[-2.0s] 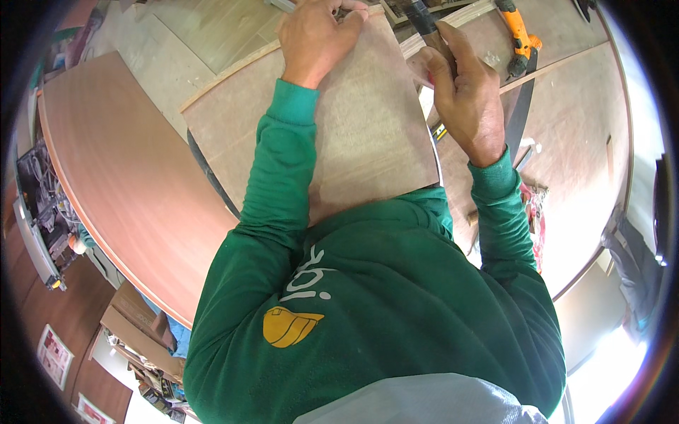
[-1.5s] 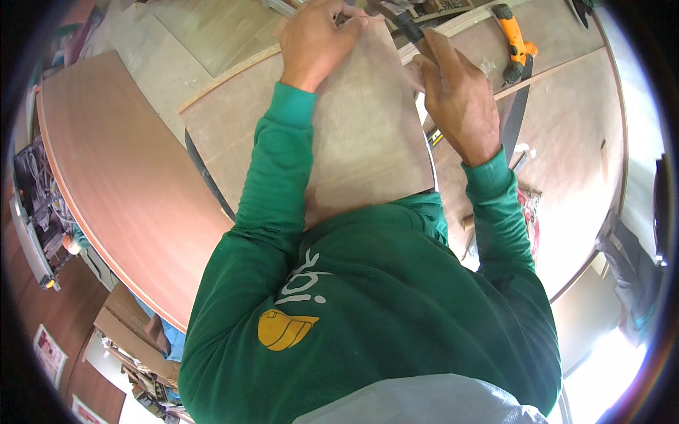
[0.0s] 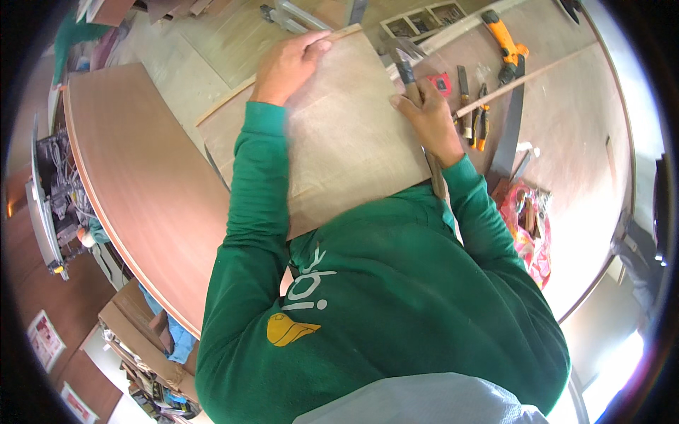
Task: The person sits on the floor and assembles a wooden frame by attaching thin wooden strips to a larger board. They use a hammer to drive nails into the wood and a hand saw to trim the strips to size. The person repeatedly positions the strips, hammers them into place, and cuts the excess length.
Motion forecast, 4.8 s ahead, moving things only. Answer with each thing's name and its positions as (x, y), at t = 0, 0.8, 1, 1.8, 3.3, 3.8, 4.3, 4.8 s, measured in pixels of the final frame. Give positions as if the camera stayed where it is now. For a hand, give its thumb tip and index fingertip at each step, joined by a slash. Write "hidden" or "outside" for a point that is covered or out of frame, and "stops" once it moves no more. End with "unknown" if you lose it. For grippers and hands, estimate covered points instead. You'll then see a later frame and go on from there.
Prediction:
claw hammer with wooden handle: (414, 93) (553, 102) (534, 108) (514, 130) (483, 124) stops
plywood panel with wooden edge strip: (329, 132) (453, 73) (438, 75) (448, 111) (447, 125) (450, 126) (453, 127) (455, 128)
left hand: (328, 44)/(326, 37) outside outside (435, 34)/(430, 26) (441, 42)/(440, 38) (441, 43)/(441, 39) (440, 46)/(443, 40) (443, 46)/(448, 34)
right hand: (395, 100)/(410, 97) (541, 93)/(542, 101) (522, 103)/(525, 113) (503, 121)/(505, 127) (460, 32)/(460, 29) stops

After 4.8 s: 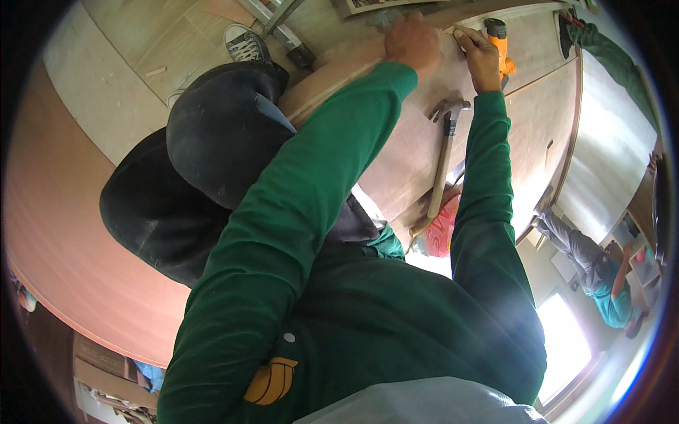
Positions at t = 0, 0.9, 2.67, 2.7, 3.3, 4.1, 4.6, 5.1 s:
plywood panel with wooden edge strip: (412, 143) (405, 122) (387, 135) (385, 136) (394, 122) (412, 127) (420, 137) (410, 124)
left hand: (428, 47)/(436, 32) (420, 37)/(419, 33) (356, 79)/(350, 64) (353, 82)/(347, 67) (383, 67)/(380, 50) (431, 46)/(425, 37) (434, 48)/(432, 41) (431, 43)/(421, 32)
right hand: (457, 34)/(455, 29) (458, 32)/(454, 28) (450, 18)/(446, 16) (451, 18)/(447, 16) (463, 31)/(461, 21) (450, 31)/(446, 31) (460, 36)/(456, 35) (442, 143)/(455, 145)

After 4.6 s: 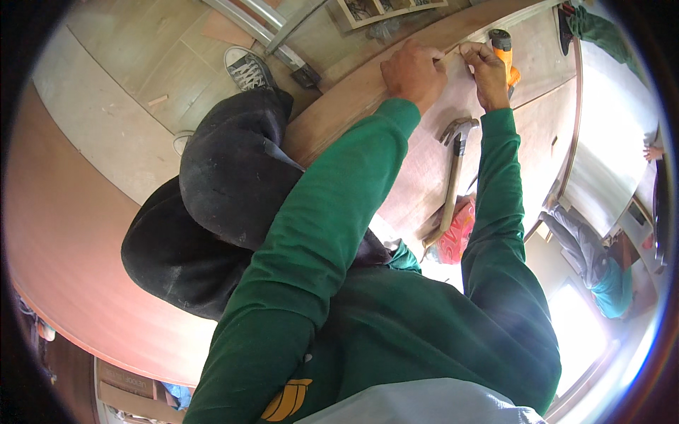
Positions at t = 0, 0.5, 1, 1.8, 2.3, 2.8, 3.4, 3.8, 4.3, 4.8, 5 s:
claw hammer with wooden handle: (455, 170) (457, 169) (485, 150) (481, 131) (496, 141) (498, 134) (529, 163) (531, 169) (526, 173) (529, 164) (521, 166)
plywood panel with wooden edge strip: (430, 154) (419, 142) (417, 141) (407, 133) stops
left hand: (440, 66)/(438, 58) (437, 59)/(426, 47) (433, 54)/(428, 46) (433, 48)/(431, 36) (438, 52)/(437, 40) (437, 54)/(433, 45) (430, 50)/(429, 37) (433, 52)/(430, 39) (433, 54)/(429, 44) (430, 49)/(424, 40) (435, 58)/(429, 44)
right hand: (464, 49)/(459, 47) (451, 158)/(463, 158) (471, 135)/(467, 127) (450, 102)/(451, 103) (457, 103)/(460, 104) (457, 93)/(459, 95) (479, 104)/(483, 106) (480, 111)/(475, 108) (464, 107)/(465, 105) (470, 97)/(474, 101) (456, 98)/(460, 102)

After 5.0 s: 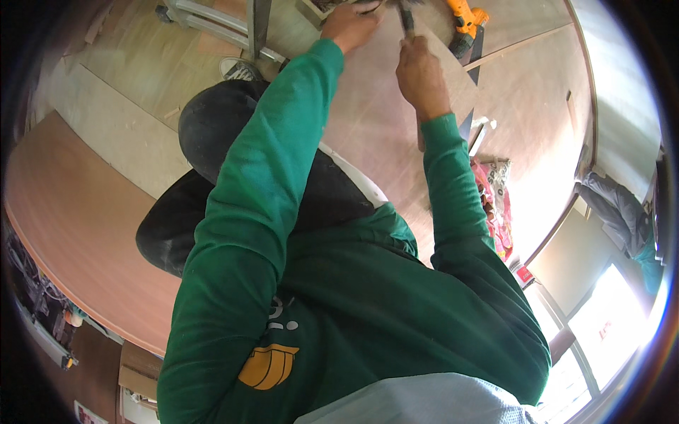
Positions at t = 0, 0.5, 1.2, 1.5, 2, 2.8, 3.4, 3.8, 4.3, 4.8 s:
claw hammer with wooden handle: (411, 42) (471, 91) (457, 229) (441, 242) stops
plywood panel with wooden edge strip: (385, 95) (389, 100) (392, 103) (392, 98) (375, 91) (408, 95) (419, 95) (394, 84) (389, 82) (419, 100)
left hand: (381, 18)/(376, 9) (381, 18)/(372, 5) (331, 48)/(316, 42) (325, 53)/(310, 46) (334, 28)/(337, 33) outside outside (338, 16)/(331, 3) (344, 40)/(325, 16) (359, 70)/(360, 62)
right hand: (403, 44)/(413, 48) (443, 73)/(440, 76) (422, 190)/(435, 184) (403, 148)/(405, 148) (520, 150)/(496, 133) (381, 115)/(378, 106) (342, 80)/(342, 66) (359, 153)/(358, 148) (386, 103)/(380, 104) (370, 75)/(362, 70)

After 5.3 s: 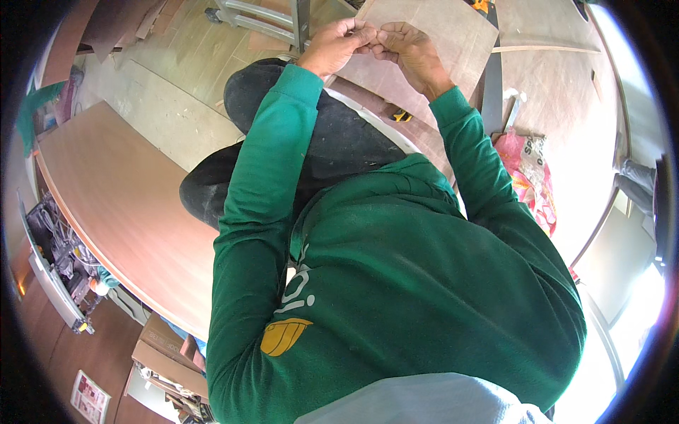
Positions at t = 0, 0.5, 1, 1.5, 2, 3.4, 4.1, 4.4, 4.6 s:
claw hammer with wooden handle: (477, 170) (477, 170) (477, 170) (477, 170) (477, 170) (487, 145) (486, 105) (467, 63) (453, 43)
plywood panel with wooden edge strip: (435, 53) (418, 45) (446, 41) (445, 44) (446, 48) (444, 57) (447, 52) (450, 52) (456, 46)
left hand: (373, 32)/(375, 34) (350, 40)/(342, 42) (358, 8)/(354, 8) (355, 19)/(359, 17) (363, 17)/(361, 14) (362, 18)/(362, 15) (367, 20)/(363, 18) stops
right hand: (383, 34)/(379, 32) (460, 75)/(458, 82) (484, 65)/(482, 72) (490, 70)/(486, 77) (485, 72)/(481, 80) (451, 158)/(453, 154) (441, 124)/(446, 119) (433, 74)/(440, 64) (429, 53)/(434, 48)

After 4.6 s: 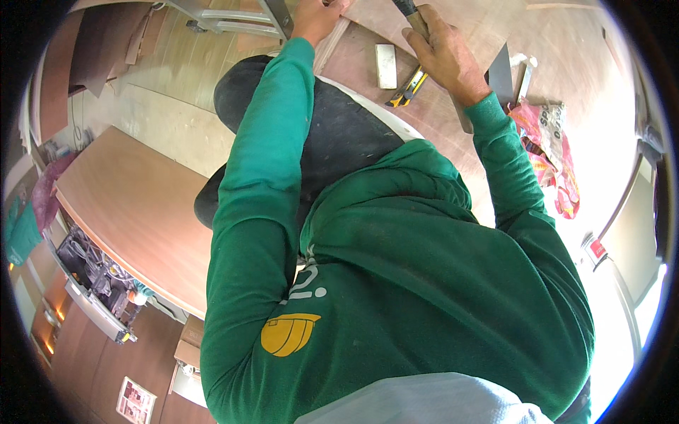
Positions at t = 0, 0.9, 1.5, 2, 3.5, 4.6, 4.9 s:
claw hammer with wooden handle: (420, 25) (389, 15) (382, 15) (396, 7) (408, 13) stops
plywood panel with wooden edge strip: (446, 16) (449, 17) (448, 16) (447, 10) outside stops
left hand: outside outside outside (341, 10)/(335, 9) (356, 14)/(349, 15) (353, 9)/(356, 6) (353, 10)/(351, 9)
right hand: (413, 31)/(418, 23) (390, 24)/(392, 6) (384, 23)/(388, 4) (391, 14)/outside (400, 15)/(405, 4) stops

